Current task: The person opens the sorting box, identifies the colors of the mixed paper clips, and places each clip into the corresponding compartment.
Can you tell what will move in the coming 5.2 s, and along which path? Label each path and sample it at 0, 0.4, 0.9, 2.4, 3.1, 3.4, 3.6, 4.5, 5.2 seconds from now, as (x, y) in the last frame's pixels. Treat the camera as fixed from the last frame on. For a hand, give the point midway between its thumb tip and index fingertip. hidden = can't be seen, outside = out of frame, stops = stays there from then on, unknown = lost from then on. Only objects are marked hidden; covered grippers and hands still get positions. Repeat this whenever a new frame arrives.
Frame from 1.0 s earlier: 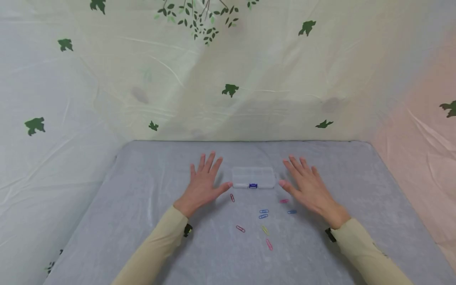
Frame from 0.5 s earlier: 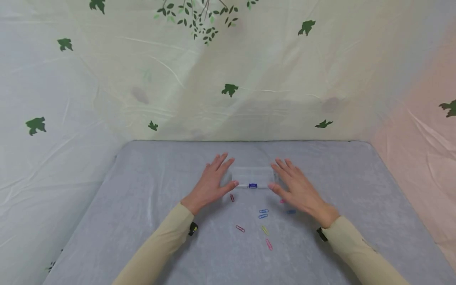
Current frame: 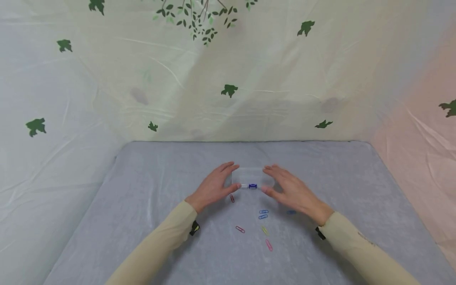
right hand: (263, 179) (257, 185) (257, 187) (256, 188) (256, 187) (256, 190) (256, 190) (257, 192) (267, 183)

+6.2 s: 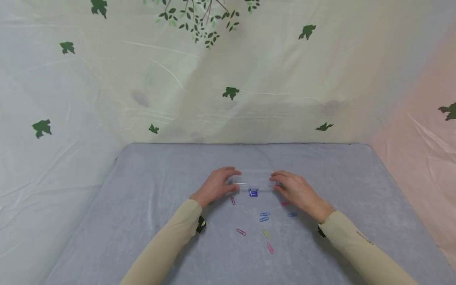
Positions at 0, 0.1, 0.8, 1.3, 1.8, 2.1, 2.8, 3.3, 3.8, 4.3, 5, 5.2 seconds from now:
right hand: (273, 184) (273, 183) (274, 173) (275, 163) (274, 156) (274, 154) (273, 160) (273, 163) (279, 163) (283, 176) (288, 195) (287, 199)

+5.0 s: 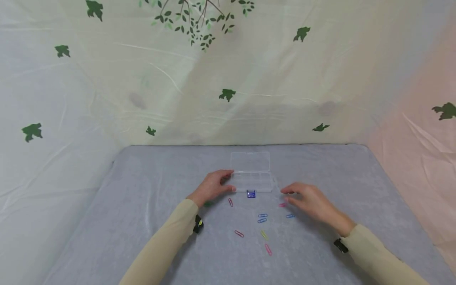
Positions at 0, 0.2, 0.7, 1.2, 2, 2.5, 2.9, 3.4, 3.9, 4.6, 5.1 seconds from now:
pink paper clip: (282, 205) (282, 205) (282, 205) (282, 205) (282, 198) (278, 189) (272, 184) (267, 180) (264, 182) (265, 189) (265, 189)
right hand: (285, 196) (284, 200) (281, 204) (282, 206) (284, 199) (279, 191) (273, 186) (268, 182) (265, 183) (266, 183) (275, 186)

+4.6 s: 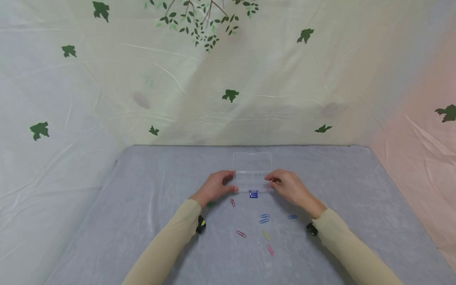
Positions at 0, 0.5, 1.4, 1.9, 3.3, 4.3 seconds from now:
right hand: (268, 183) (277, 186) (289, 205) (290, 212) (292, 217) (293, 208)

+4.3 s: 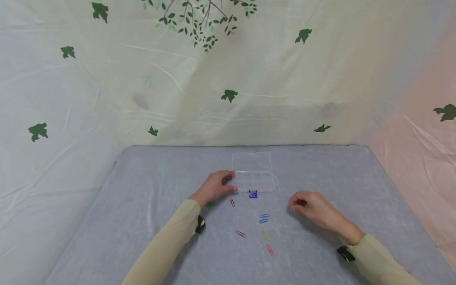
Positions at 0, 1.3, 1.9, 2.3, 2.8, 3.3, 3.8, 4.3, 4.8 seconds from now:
blue paper clip: (290, 207) (281, 185) (276, 176) (273, 173) (270, 172) (268, 173) (267, 174) (266, 178) (266, 178)
right hand: (291, 208) (282, 186) (278, 177) (275, 173) (271, 172) (270, 173) (269, 175) (269, 173) (271, 177)

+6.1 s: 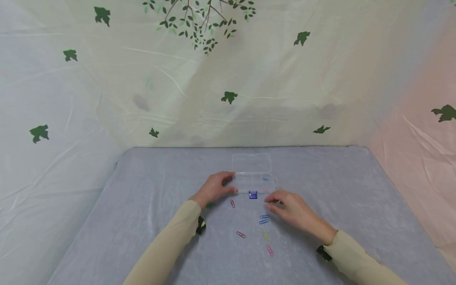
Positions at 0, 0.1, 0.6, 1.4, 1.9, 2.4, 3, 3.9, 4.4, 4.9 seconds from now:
blue paper clip: (264, 216) (264, 216) (264, 216) (263, 216) (263, 215) (265, 208) (266, 197) (267, 180) (267, 174) (268, 172)
right hand: (268, 205) (267, 206) (263, 210) (262, 215) (264, 215) (267, 208) (268, 199) (268, 180) (269, 175) (269, 171)

